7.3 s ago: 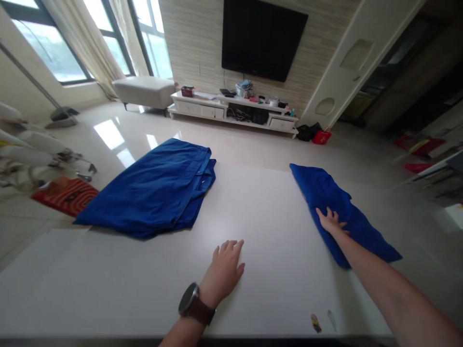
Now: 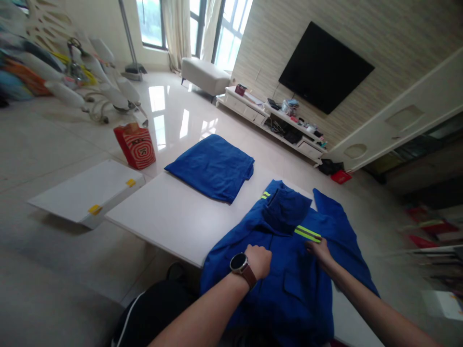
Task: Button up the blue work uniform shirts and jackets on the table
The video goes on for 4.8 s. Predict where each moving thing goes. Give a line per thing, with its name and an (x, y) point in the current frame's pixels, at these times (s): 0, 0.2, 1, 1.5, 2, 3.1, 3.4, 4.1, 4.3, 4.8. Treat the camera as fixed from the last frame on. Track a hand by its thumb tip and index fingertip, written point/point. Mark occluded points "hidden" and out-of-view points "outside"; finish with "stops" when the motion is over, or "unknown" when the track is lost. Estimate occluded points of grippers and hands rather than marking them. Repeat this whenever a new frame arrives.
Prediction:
blue work jacket with yellow stripes: (271, 258) (273, 257) (268, 249) (271, 250) (272, 249) (270, 246) (268, 246) (271, 235) (267, 235) (277, 238)
left hand: (266, 262)/(267, 263) (265, 266)/(266, 266) (261, 261)/(263, 263) (287, 270)/(282, 253) (263, 272)/(268, 255) (253, 276)/(264, 244) (252, 273)/(263, 245) (258, 266)/(265, 243) (254, 268)/(262, 244) (268, 289)/(282, 267)

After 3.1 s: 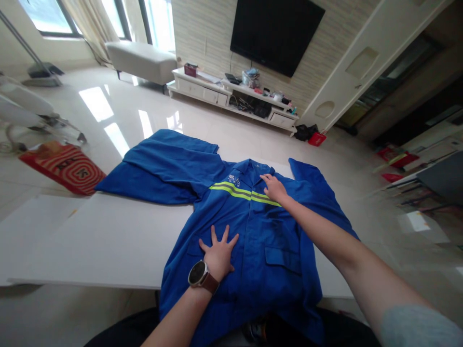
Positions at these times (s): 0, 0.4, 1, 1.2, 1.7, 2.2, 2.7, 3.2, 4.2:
blue work jacket with yellow stripes: (247, 234) (248, 234) (248, 222) (244, 224) (250, 225) (258, 227) (290, 221) (299, 243) (257, 234)
left hand: (232, 272)/(240, 235) (232, 269)/(239, 236) (235, 261)/(240, 234) (232, 264)/(238, 235) (249, 282)/(261, 253) (296, 312)/(308, 294) (290, 230)/(277, 228) (342, 322)/(349, 311) (252, 344)/(244, 344)
right hand: (266, 189)/(260, 179) (261, 192)/(262, 186) (241, 182)/(245, 175) (244, 186)/(245, 178) (357, 300)/(345, 284) (350, 273)/(344, 257) (304, 232)/(303, 220) (312, 245)/(308, 231) (250, 310)/(246, 297)

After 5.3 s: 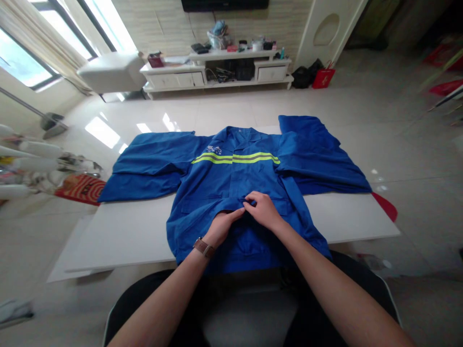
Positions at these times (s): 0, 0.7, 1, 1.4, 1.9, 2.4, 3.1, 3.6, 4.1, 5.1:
left hand: (246, 209)/(246, 207) (246, 212)/(244, 214) (245, 214)/(242, 220) (244, 210)/(242, 213) (244, 213)/(241, 217) (245, 216)/(242, 219) (246, 214)/(244, 216) (245, 214)/(241, 221) (246, 211)/(244, 217) (247, 212)/(244, 215)

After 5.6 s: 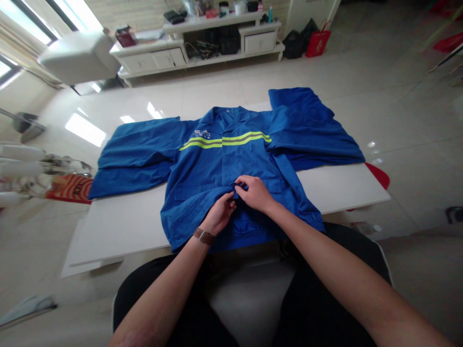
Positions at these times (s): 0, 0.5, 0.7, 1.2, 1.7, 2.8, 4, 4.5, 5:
left hand: (235, 192)/(233, 193) (235, 191)/(233, 193) (236, 191)/(233, 194) (236, 191)/(232, 197) (236, 191)/(235, 196) (236, 223)/(234, 236) (228, 210)/(228, 211) (234, 209)/(234, 206) (238, 208)/(231, 201)
right hand: (237, 187)/(234, 188) (237, 186)/(234, 188) (237, 186)/(235, 188) (237, 186)/(235, 188) (237, 186)/(235, 188) (259, 172)/(263, 176) (239, 205)/(239, 207) stops

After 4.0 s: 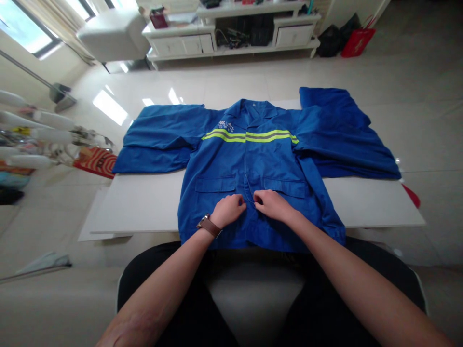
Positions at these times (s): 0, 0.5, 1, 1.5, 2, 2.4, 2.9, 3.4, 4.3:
left hand: (246, 206)/(245, 208) (251, 207)/(252, 204) (257, 206)/(250, 198) (246, 203)/(250, 197) (245, 202)/(250, 196) (246, 201)/(251, 197) (244, 202)/(250, 202) stops

